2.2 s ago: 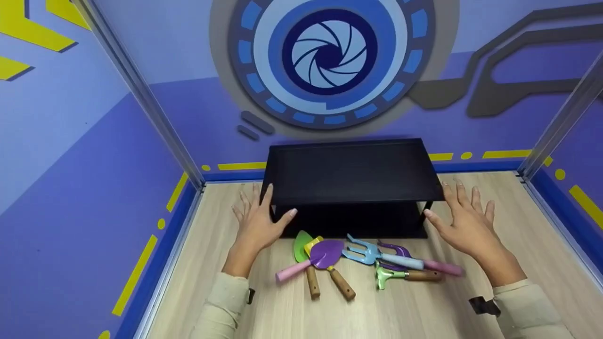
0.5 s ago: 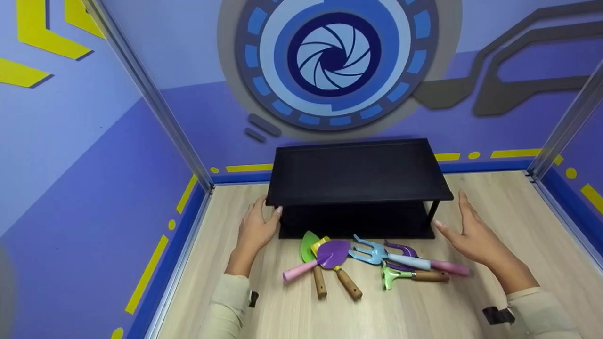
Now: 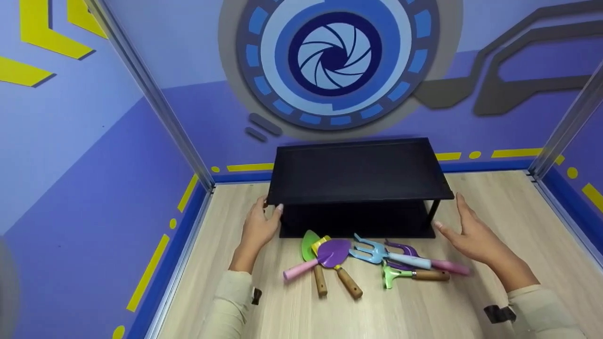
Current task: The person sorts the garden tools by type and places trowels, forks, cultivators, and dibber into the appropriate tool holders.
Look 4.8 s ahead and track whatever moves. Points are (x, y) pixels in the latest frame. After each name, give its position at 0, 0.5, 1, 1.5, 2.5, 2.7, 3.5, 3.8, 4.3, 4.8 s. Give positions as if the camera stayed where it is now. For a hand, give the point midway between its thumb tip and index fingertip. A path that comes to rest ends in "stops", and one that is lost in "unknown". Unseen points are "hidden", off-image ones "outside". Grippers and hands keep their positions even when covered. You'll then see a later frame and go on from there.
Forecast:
left hand: (279, 203) (282, 222) (289, 246) (298, 262) (317, 274) stops
right hand: (449, 212) (449, 188) (441, 177) stops

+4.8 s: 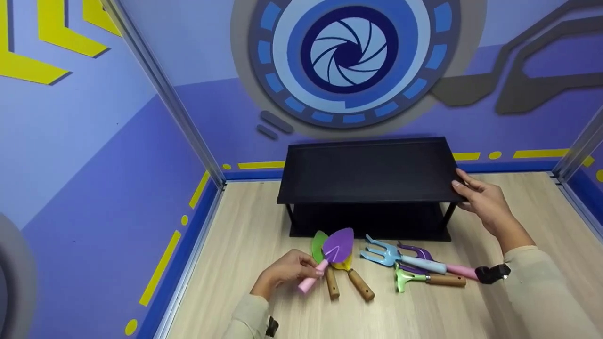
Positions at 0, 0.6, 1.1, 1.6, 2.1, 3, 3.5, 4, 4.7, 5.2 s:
purple trowel with pink handle: (330, 257) (335, 248) (334, 232) (324, 210) (315, 199) (319, 192) (321, 192) (323, 190) (322, 186) (325, 183)
left hand: (325, 277) (330, 268) (330, 253) (323, 231) (319, 219) (322, 209) (325, 206) (324, 206) (325, 201) (330, 196)

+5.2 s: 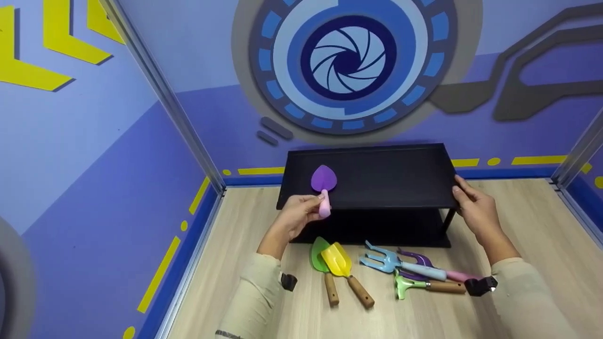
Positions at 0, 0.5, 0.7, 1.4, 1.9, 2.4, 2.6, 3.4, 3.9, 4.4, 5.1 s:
purple trowel with pink handle: (324, 189) (327, 184) (327, 184) (327, 177) (328, 174) (328, 174) stops
left hand: (329, 202) (333, 196) (333, 195) (330, 190) (331, 187) (333, 188) (332, 186) (331, 183) (331, 183) (328, 182) (327, 179)

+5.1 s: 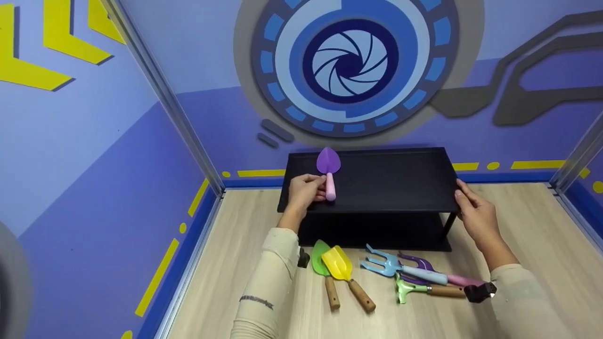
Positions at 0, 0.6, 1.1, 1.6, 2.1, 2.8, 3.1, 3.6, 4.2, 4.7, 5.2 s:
left hand: (328, 182) (322, 182) (325, 199) (322, 225) (317, 247) (321, 264) (323, 275) (333, 287) (335, 287) (334, 285) (331, 280)

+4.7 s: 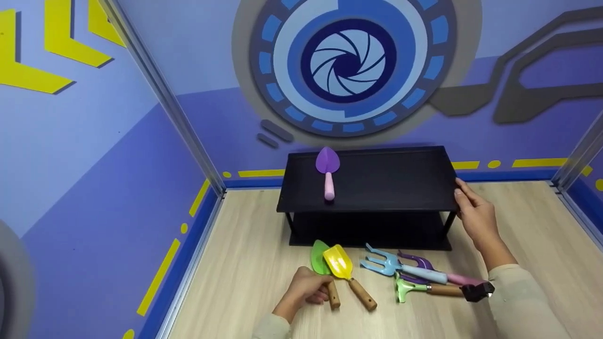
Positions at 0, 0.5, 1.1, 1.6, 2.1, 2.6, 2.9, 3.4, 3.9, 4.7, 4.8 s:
green trowel with wooden handle: (327, 273) (324, 270) (321, 268) (317, 264) (319, 259) (329, 257) (332, 254) (338, 250) (340, 251) (345, 250) (346, 250)
left hand: (334, 285) (331, 280) (330, 278) (326, 272) (327, 268) (336, 267) (339, 262) (346, 260) (348, 260) stops

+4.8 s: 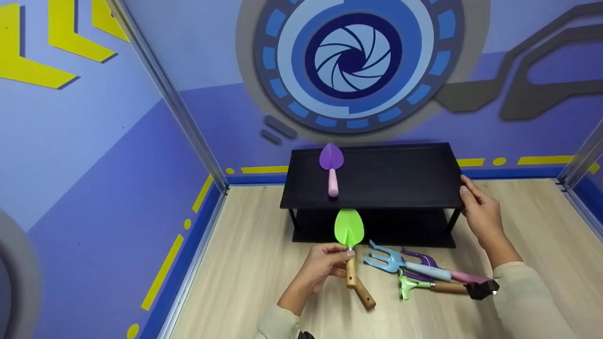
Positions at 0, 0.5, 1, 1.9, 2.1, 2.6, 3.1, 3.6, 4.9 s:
green trowel with wooden handle: (350, 247) (354, 249) (361, 250) (359, 227) (359, 221) (359, 207) (364, 200) (368, 190) (374, 183)
left hand: (356, 255) (360, 258) (364, 262) (364, 238) (364, 233) (365, 218) (370, 209) (375, 200) (383, 192)

